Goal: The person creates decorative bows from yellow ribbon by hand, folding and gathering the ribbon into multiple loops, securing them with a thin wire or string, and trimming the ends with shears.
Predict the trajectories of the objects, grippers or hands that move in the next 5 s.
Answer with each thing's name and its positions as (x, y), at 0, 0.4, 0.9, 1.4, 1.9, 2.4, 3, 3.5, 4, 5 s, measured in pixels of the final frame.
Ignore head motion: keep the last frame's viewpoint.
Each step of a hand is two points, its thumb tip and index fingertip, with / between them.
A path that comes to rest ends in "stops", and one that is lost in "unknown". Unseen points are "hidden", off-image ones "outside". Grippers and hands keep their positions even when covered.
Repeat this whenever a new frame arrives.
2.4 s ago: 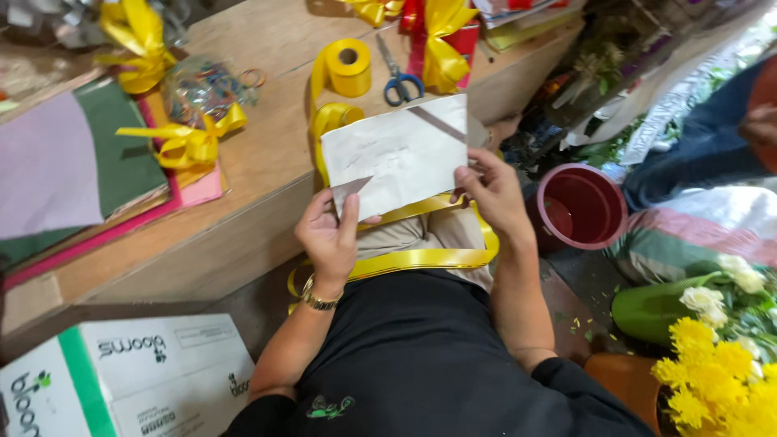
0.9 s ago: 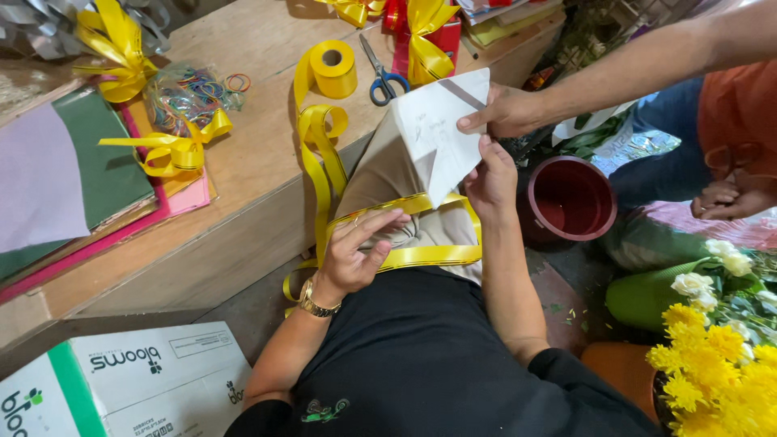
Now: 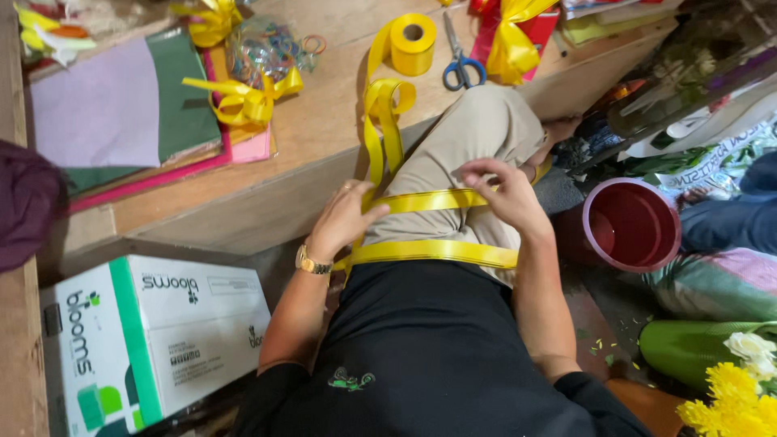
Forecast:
long yellow ribbon strip: (431, 250) (425, 204) (542, 209) (489, 157) (483, 185) (409, 273) (467, 201) (478, 145) (427, 194) (360, 168)
left hand: (385, 206)/(373, 186) (381, 223)/(379, 194) (372, 215)/(364, 192) (410, 211)/(411, 204) (445, 234)/(453, 227) (407, 275)/(398, 281) (373, 224)/(347, 154) (416, 199)/(423, 207) (420, 191)/(422, 170) (356, 166)/(352, 175)
right hand: (467, 178)/(464, 165) (463, 222)/(460, 190) (606, 217)/(603, 212) (524, 178)/(524, 162) (522, 162)/(538, 150) (449, 268)/(410, 261) (489, 227)/(478, 202) (485, 200)/(496, 167) (434, 189)/(439, 181) (434, 211)/(439, 224)

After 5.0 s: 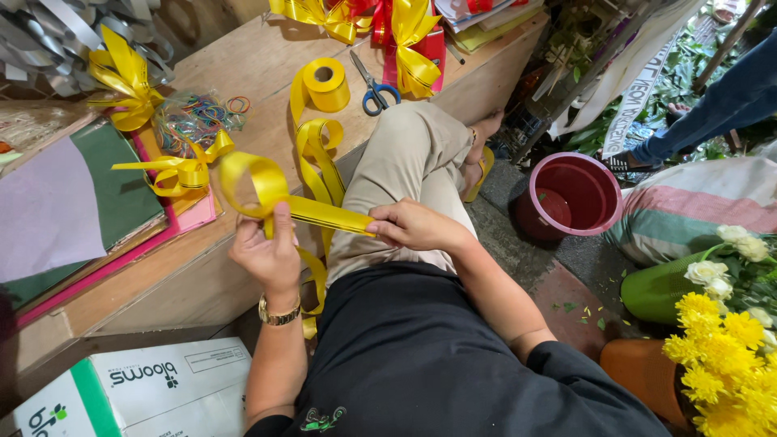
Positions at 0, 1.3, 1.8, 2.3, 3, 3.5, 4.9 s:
long yellow ribbon strip: (285, 204) (356, 239) (354, 217) (362, 238) (364, 230) (365, 218) (348, 202)
left hand: (284, 204)/(282, 213) (351, 223)/(350, 219) (351, 222)/(349, 220) (353, 221)/(352, 211) (357, 224)/(350, 210) (362, 226)/(351, 211) (344, 214)/(341, 212)
right hand: (370, 226)/(379, 237) (366, 221)/(361, 217) (365, 224)/(363, 218) (367, 219)/(359, 210) (366, 219)/(360, 207) (366, 221)/(363, 212) (365, 211)/(363, 202)

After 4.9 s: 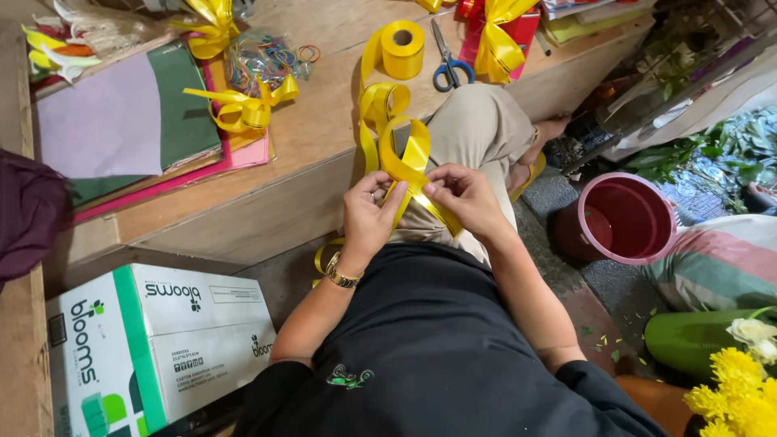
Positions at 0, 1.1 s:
long yellow ribbon strip: (409, 174) (364, 178)
left hand: (403, 185)/(400, 182) (329, 157)/(326, 149)
right hand: (423, 187)/(423, 177) (403, 176)/(403, 157)

